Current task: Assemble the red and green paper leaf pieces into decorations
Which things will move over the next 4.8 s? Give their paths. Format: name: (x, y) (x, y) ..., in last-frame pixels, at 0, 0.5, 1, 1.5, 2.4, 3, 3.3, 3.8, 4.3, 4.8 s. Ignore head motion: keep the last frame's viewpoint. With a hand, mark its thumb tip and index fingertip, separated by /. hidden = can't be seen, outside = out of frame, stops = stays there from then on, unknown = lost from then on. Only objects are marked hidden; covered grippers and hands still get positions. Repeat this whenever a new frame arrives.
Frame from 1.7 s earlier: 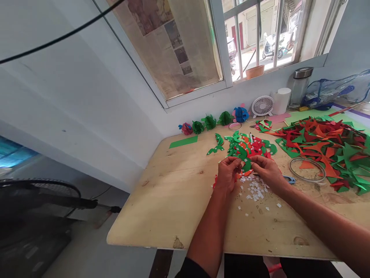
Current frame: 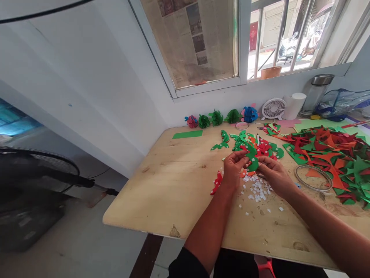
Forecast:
left hand: (250, 158)/(247, 154) (251, 158)/(248, 155) (250, 158)/(246, 156) (250, 159)/(248, 155) (250, 159)/(245, 156) (249, 159)/(246, 156) (249, 160)/(246, 158) (248, 158)/(247, 157) (251, 157)/(250, 158) (261, 164)/(255, 164)

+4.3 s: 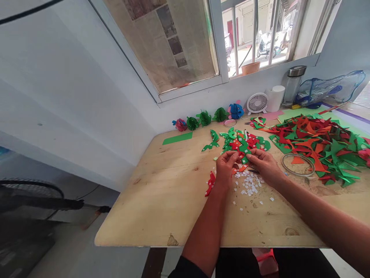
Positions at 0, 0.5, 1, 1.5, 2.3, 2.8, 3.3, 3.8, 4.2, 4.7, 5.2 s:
green paper leaf piece: (243, 152) (245, 151) (243, 150) (236, 158) (234, 160) (238, 156) (236, 160) (241, 162) stops
left hand: (239, 153)/(239, 155) (249, 159)/(243, 159) (239, 153)/(238, 153) (237, 152)/(234, 153) (229, 151)/(227, 155) (235, 154)/(234, 152) (235, 154)/(233, 156) (242, 160)/(245, 159) stops
right hand: (246, 155)/(247, 156) (247, 154)/(247, 156) (245, 156)/(245, 158) (239, 164)/(242, 167) (237, 167)/(241, 170) (240, 163)/(244, 164) (241, 160)/(240, 160) (246, 158)/(242, 156) (246, 157)/(243, 158) stops

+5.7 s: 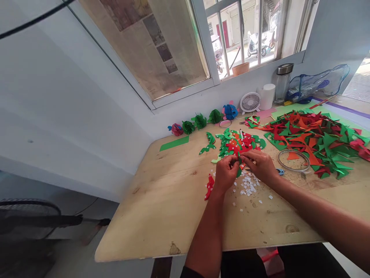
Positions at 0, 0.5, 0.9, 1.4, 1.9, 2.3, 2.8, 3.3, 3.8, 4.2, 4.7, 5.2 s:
green paper leaf piece: (239, 163) (239, 164) (240, 164) (238, 164) (239, 163) (240, 163) (237, 164) (229, 161) (234, 158) (234, 158) (236, 155) (238, 154)
left hand: (239, 162)/(242, 162) (240, 163)/(242, 163) (241, 164)/(243, 163) (239, 162)/(241, 161) (239, 163)/(242, 162) (238, 164)/(243, 162) (238, 161)/(238, 160) (228, 154)/(226, 155) (233, 155)/(232, 152) (234, 157)/(233, 158) (235, 156)/(235, 157) (239, 157)/(238, 158)
right hand: (241, 157)/(239, 159) (242, 158)/(242, 163) (243, 156)/(244, 162) (241, 158)/(239, 158) (243, 157)/(242, 160) (244, 159)/(245, 163) (246, 157)/(245, 159) (239, 164)/(238, 162) (237, 163)/(241, 169) (238, 162)/(243, 168) (240, 162)/(241, 164) (240, 162)/(245, 166)

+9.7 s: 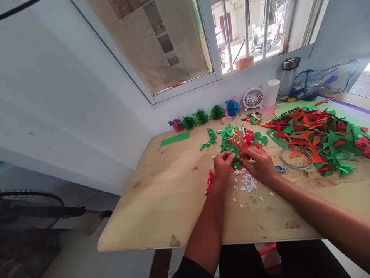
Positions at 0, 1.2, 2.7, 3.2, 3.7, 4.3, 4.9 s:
green paper leaf piece: (236, 154) (236, 154) (238, 154) (237, 153) (241, 146) stops
left hand: (236, 153)/(234, 156) (235, 154)/(233, 156) (237, 154)/(236, 156) (237, 152)/(235, 156) (240, 155)/(241, 153) stops

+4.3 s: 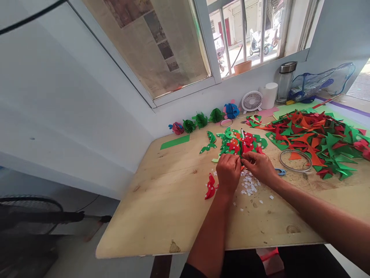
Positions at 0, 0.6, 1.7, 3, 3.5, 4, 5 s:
left hand: (239, 159)/(241, 158) (237, 158)/(239, 158) (231, 158)/(234, 155) (239, 159)/(240, 157) stops
right hand: (243, 161)/(242, 163) (242, 160)/(242, 163) (242, 155)/(245, 156) (240, 156)/(252, 162) (241, 157)/(249, 164) (241, 158)/(250, 165) (241, 158)/(247, 165)

